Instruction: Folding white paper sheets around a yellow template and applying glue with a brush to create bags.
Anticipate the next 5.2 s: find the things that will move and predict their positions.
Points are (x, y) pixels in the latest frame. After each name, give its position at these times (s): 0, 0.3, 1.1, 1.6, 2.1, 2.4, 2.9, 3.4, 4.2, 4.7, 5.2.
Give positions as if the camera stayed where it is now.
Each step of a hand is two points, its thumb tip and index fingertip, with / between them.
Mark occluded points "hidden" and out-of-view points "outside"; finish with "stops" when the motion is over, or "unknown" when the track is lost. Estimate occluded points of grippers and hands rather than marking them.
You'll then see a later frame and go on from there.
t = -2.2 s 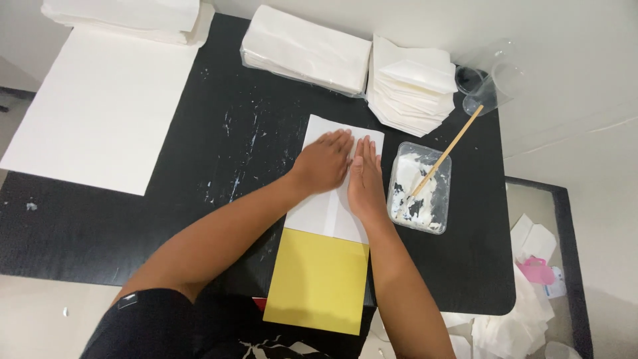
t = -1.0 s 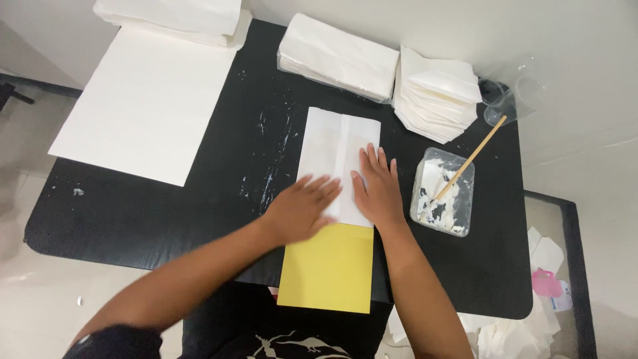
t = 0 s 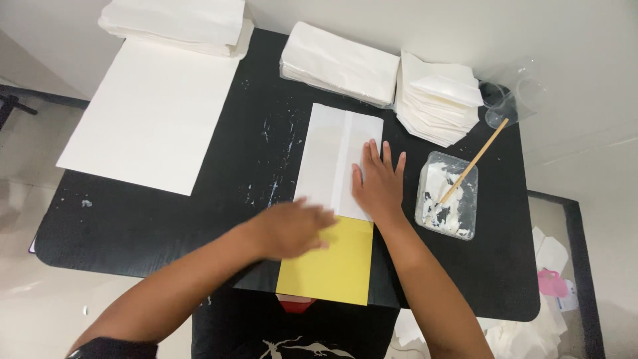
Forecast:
left hand: (328, 243)/(333, 217) (326, 144)/(324, 126) (324, 140)/(317, 128) (326, 141)/(325, 125) (334, 140)/(338, 126) (333, 151)/(340, 138) (352, 165)/(350, 141) (367, 148)/(359, 143) (336, 170)/(345, 161) (341, 160)/(343, 157) (340, 183)/(336, 155)
right hand: (354, 166)/(365, 147) (363, 147)/(368, 141) (362, 143)/(369, 139) (362, 143)/(372, 138) (361, 146)/(366, 136) (366, 155)/(364, 147) (375, 161)/(365, 155) (383, 162)/(372, 160) (378, 163)/(372, 169) (376, 165)/(371, 173) (367, 159)/(369, 153)

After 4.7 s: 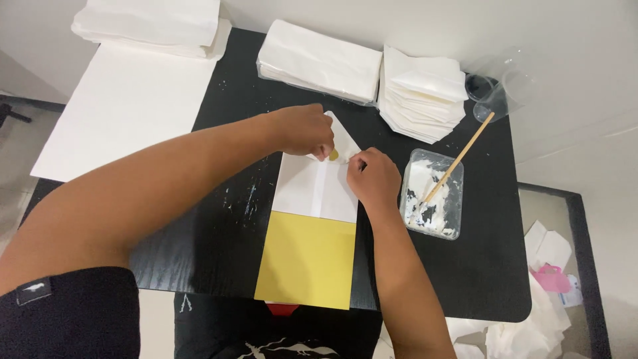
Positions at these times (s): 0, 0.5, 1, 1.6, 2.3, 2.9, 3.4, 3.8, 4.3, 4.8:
left hand: (319, 158)/(322, 155) (319, 182)/(316, 153) (320, 192)/(323, 165) (304, 168)/(308, 167) (328, 181)/(343, 126) (325, 185)/(342, 124) (325, 184)/(342, 123) (324, 187)/(341, 124) (320, 193)/(326, 154) (294, 152)/(315, 140)
right hand: (357, 162)/(353, 171) (347, 156)/(350, 150) (330, 155)/(338, 139) (313, 168)/(338, 138) (317, 167)/(343, 134) (321, 162)/(350, 129) (333, 159)/(358, 129) (355, 153)/(363, 125) (329, 159)/(341, 138) (339, 171)/(328, 142)

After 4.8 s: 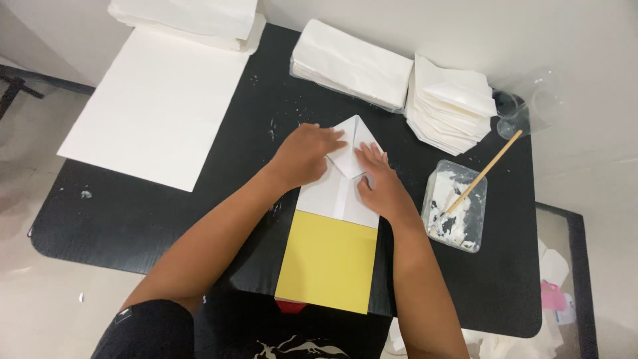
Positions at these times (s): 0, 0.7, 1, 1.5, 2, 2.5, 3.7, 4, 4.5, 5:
white paper bag wrapped around a yellow template: (339, 202) (338, 202) (338, 203) (334, 213) (333, 214) (333, 215) (331, 216) (333, 211) (332, 211) (341, 219)
left hand: (322, 156)/(344, 145) (329, 168)/(342, 155) (330, 170)/(343, 156) (339, 171)/(342, 162) (339, 167)/(342, 160) (339, 167)/(341, 163) (344, 163)/(334, 150) (341, 167)/(330, 151) (338, 165)/(327, 150) (346, 169)/(331, 161)
right hand: (364, 177)/(355, 148) (351, 184)/(343, 182) (353, 176)/(348, 177) (354, 165)/(353, 160) (356, 161)/(354, 156) (356, 168)/(379, 156) (347, 161)/(374, 133) (348, 165)/(378, 132) (350, 172)/(379, 128) (355, 165)/(379, 133)

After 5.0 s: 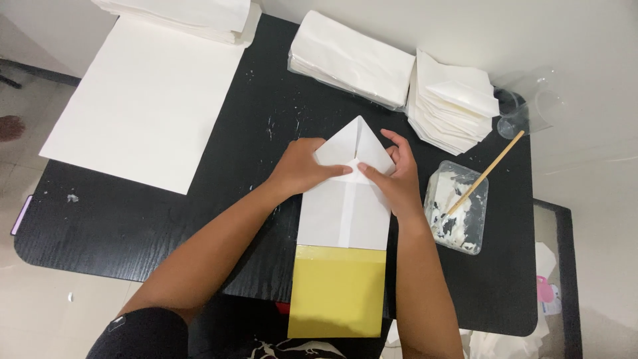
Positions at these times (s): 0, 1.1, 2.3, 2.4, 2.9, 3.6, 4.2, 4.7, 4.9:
white paper bag wrapped around a yellow template: (344, 221) (343, 242) (347, 238) stops
left hand: (350, 171)/(333, 162) (362, 160)/(356, 155) (343, 163)/(343, 153) (345, 160)/(341, 155) (354, 166)/(353, 162) (339, 161)/(342, 145) (340, 156)/(343, 145) (343, 168)/(348, 164) (344, 168)/(346, 165)
right hand: (358, 166)/(383, 133) (342, 177)/(367, 140) (349, 171)/(371, 139) (347, 172)/(368, 140) (346, 175)/(367, 140) (349, 170)/(372, 138) (349, 170)/(372, 138) (356, 170)/(377, 137) (356, 171)/(376, 137)

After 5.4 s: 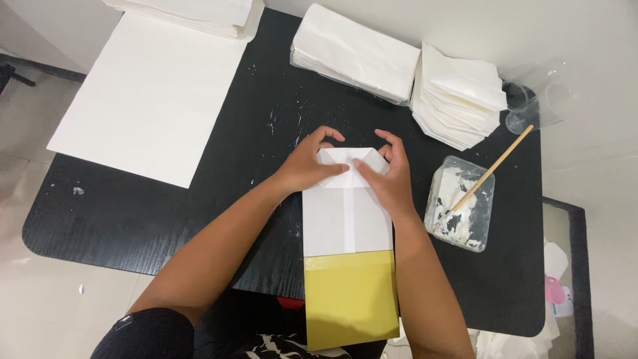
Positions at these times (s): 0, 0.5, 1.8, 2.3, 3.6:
left hand: (347, 167)/(343, 137) (340, 160)/(343, 137) (341, 157)/(345, 135) (329, 144)/(342, 135) (336, 193)/(335, 166)
right hand: (358, 164)/(378, 130) (357, 160)/(381, 131) (357, 158)/(380, 135) (357, 159)/(377, 134) (392, 153)/(400, 139)

